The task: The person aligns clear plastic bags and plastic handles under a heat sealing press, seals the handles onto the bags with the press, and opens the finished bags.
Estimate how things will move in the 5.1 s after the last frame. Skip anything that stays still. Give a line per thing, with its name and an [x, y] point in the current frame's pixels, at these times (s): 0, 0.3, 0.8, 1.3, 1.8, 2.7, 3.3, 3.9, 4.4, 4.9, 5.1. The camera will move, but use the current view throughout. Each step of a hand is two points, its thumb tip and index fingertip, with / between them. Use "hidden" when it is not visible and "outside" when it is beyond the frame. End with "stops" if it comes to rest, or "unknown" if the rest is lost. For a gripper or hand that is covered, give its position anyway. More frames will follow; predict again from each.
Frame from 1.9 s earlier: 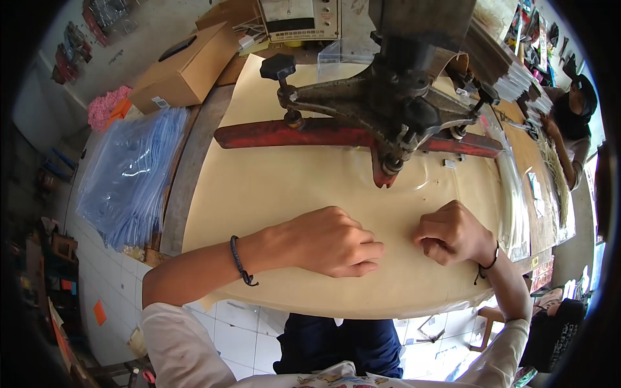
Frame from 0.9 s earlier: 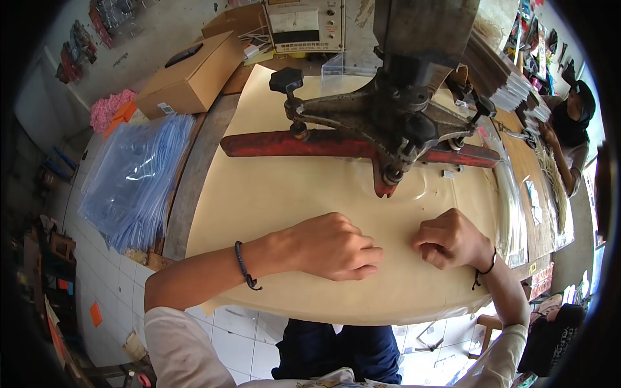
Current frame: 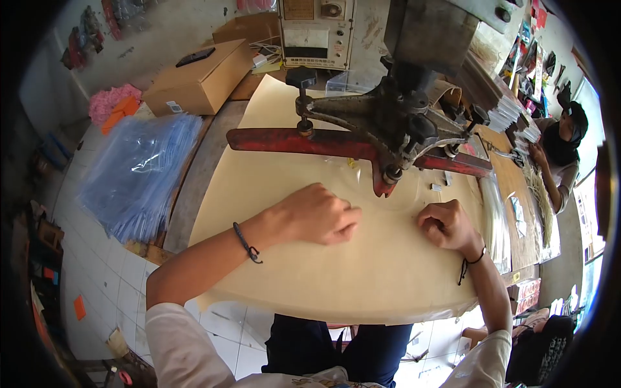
clear plastic bag with handle: [374, 217] [374, 217] [374, 217] [374, 217] [372, 225] [354, 238] [315, 314] [337, 351] outside hidden outside
left hand: [349, 224]/[341, 219] [339, 182]/[340, 174] [329, 180]/[348, 158] [333, 176]/[349, 161] [336, 174]/[336, 169] [308, 191]/[305, 188] [314, 279]/[318, 242] [334, 275]/[323, 215] [262, 382]/[263, 373] unknown
right hand: [430, 223]/[422, 223] [437, 198]/[433, 188] [427, 191]/[425, 171] [423, 187]/[423, 183] [421, 189]/[419, 184] [400, 193]/[402, 188] [405, 236]/[400, 226] [390, 303]/[381, 284] [420, 370]/[414, 347] outside unknown

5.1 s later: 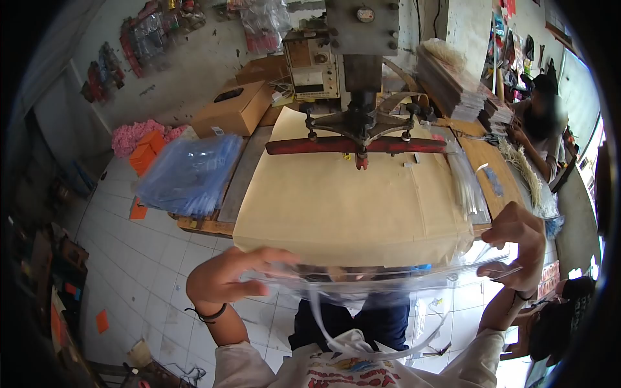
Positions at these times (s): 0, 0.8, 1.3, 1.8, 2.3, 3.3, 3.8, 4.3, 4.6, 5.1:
clear plastic bag with handle: [364, 281] [381, 310] [402, 290] [399, 293] [409, 268] [381, 236] [328, 255] [312, 252] [240, 257] [340, 224]
left hand: [273, 301]/[295, 261] [364, 292]/[382, 280] [394, 368]/[409, 359] outside [383, 297]/[370, 248] [317, 240]/[332, 240] [285, 232]/[297, 232] [299, 201]/[297, 193] [136, 208]/[142, 179] [376, 263]/[385, 252]
right hand: [468, 280]/[483, 239] [382, 295]/[367, 271] [431, 264]/[430, 243] [441, 261]/[441, 240] [454, 252]/[459, 235] [387, 204]/[385, 185] [342, 233]/[339, 203] [337, 287]/[327, 225] [395, 217]/[386, 207] [405, 241]/[404, 219]

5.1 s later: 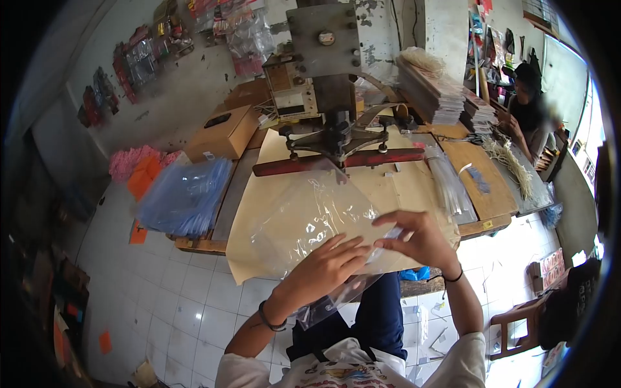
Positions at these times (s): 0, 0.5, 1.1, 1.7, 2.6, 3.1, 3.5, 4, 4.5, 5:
clear plastic bag with handle: [318, 235] [305, 236] [294, 249] [259, 240] [279, 239] [283, 247] [269, 238] [273, 229] [305, 189] [322, 169]
left hand: [354, 269]/[362, 258] [306, 301]/[295, 283] [271, 307]/[255, 284] [216, 276]/[205, 266] [271, 310]/[269, 304] [285, 303]/[292, 291] [304, 286]/[284, 268] [297, 269]/[281, 254] [279, 215]/[274, 206] [288, 184]/[273, 175]
right hand: [378, 246]/[376, 226] [367, 252]/[368, 247] [370, 263]/[361, 240] [353, 223]/[343, 202] [356, 241]/[344, 238] [362, 229]/[348, 221] [323, 204]/[322, 189] [328, 194]/[331, 186] [353, 177]/[360, 171] [368, 173]/[375, 170]

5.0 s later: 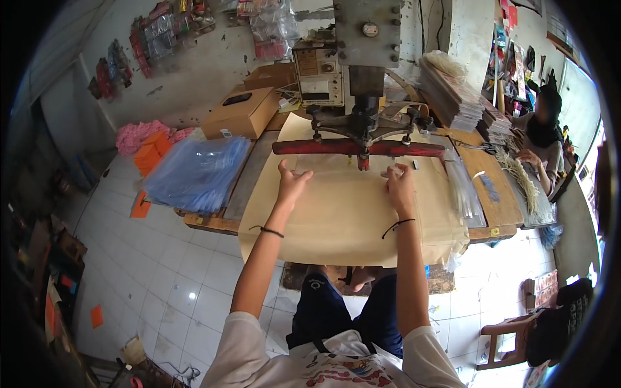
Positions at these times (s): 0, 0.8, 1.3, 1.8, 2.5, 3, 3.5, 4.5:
clear plastic bag with handle: [344, 157] [349, 161] [351, 154] [353, 148] [355, 145] [355, 145] [354, 146] [362, 138]
left hand: [309, 168]/[293, 158] [313, 183]/[312, 174] [312, 171]/[315, 163] [316, 165]/[314, 160] [315, 165]/[318, 161] [313, 165]/[314, 163] [322, 171]/[321, 165] [335, 167]/[343, 156]
right hand: [388, 167]/[395, 165] [388, 182]/[384, 169] [389, 175]/[387, 164] [384, 174]/[385, 163] [391, 175]/[387, 163] [389, 174]/[385, 161] [391, 174]/[389, 168] [402, 174]/[398, 160]

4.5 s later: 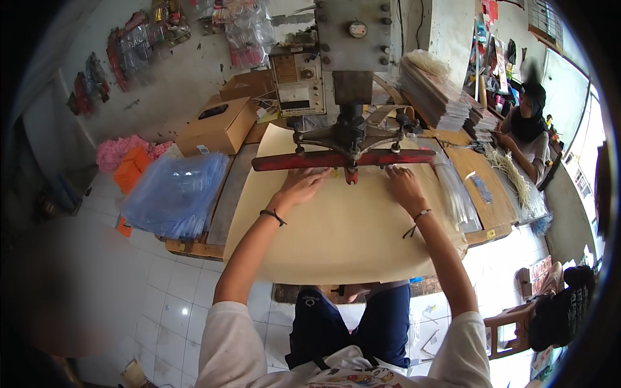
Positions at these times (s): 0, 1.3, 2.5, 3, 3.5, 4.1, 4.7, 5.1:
left hand: [321, 180]/[328, 168] [316, 172]/[314, 165] [320, 190]/[320, 171] [322, 192]/[331, 174] [323, 190]/[327, 180] [333, 194]/[335, 175] [328, 195]/[327, 178] [328, 197]/[328, 179]
right hand: [391, 183]/[386, 168] [387, 187]/[396, 172] [390, 187]/[398, 172] [390, 188]/[400, 172] [391, 189]/[397, 172] [391, 189]/[397, 173] [393, 189]/[395, 172] [403, 199]/[406, 182]

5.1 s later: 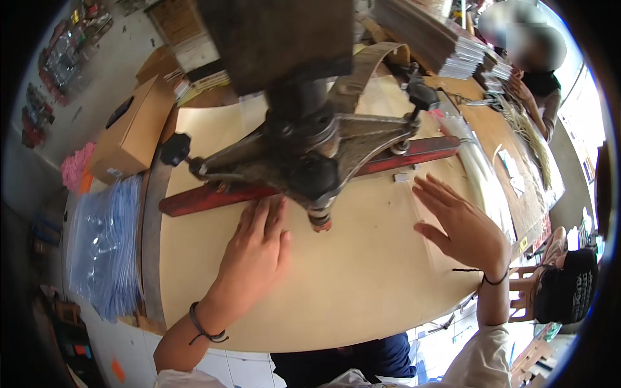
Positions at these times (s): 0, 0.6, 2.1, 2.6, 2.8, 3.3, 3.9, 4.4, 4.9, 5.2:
left hand: [284, 236]/[279, 202] [283, 239]/[278, 222] [281, 233]/[271, 201] [281, 239]/[264, 208] [278, 258]/[261, 231] [310, 312]/[283, 308] [350, 326]/[324, 318] [352, 331]/[328, 323] stops
right hand: [419, 227]/[420, 188] [409, 202]/[414, 171] [409, 194]/[409, 169] [410, 194]/[410, 169] [416, 214]/[412, 181] [432, 273]/[439, 266] [434, 255]/[436, 253] [479, 190]/[484, 169] [479, 187]/[484, 172] [480, 182]/[486, 176]

